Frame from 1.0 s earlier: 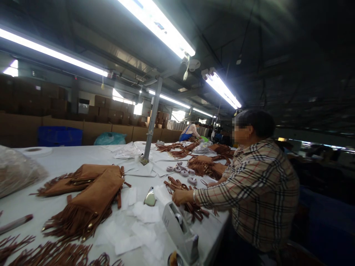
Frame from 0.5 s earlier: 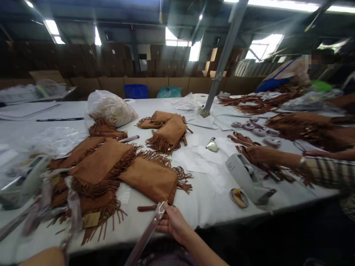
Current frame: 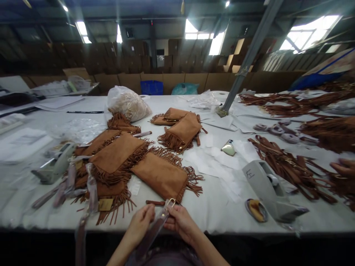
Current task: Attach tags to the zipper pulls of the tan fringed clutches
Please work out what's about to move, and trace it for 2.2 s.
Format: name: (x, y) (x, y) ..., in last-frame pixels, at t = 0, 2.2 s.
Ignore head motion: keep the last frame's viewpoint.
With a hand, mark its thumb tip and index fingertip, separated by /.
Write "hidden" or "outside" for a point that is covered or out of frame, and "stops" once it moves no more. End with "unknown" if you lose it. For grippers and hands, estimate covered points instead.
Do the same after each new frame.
tan fringed clutch: (161, 176) (159, 183)
left hand: (157, 206)/(158, 206) (161, 215)/(163, 226)

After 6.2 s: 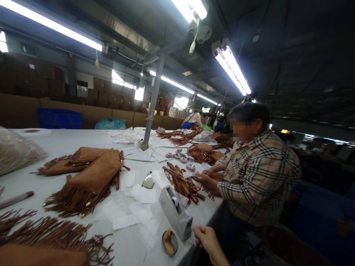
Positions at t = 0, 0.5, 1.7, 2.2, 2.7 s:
tan fringed clutch: (39, 256) (39, 256) (39, 256) (39, 256) outside
right hand: (192, 221)/(194, 231) (167, 257)/(168, 257) unknown

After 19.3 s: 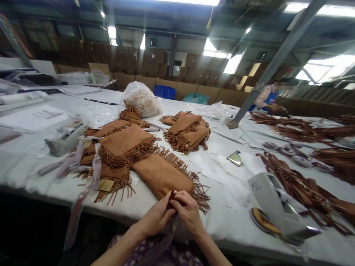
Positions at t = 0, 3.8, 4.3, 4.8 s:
tan fringed clutch: (162, 176) (147, 185) (154, 180) (155, 181)
small white tissue paper piece: hidden (208, 188) (180, 195) (194, 187)
left hand: (174, 206)/(178, 192) (181, 193)/(183, 199) (181, 193)/(182, 200) (179, 193)/(179, 200)
right hand: (172, 198)/(171, 200) (210, 178)/(207, 181) (182, 203)/(181, 209) (188, 191)/(186, 194)

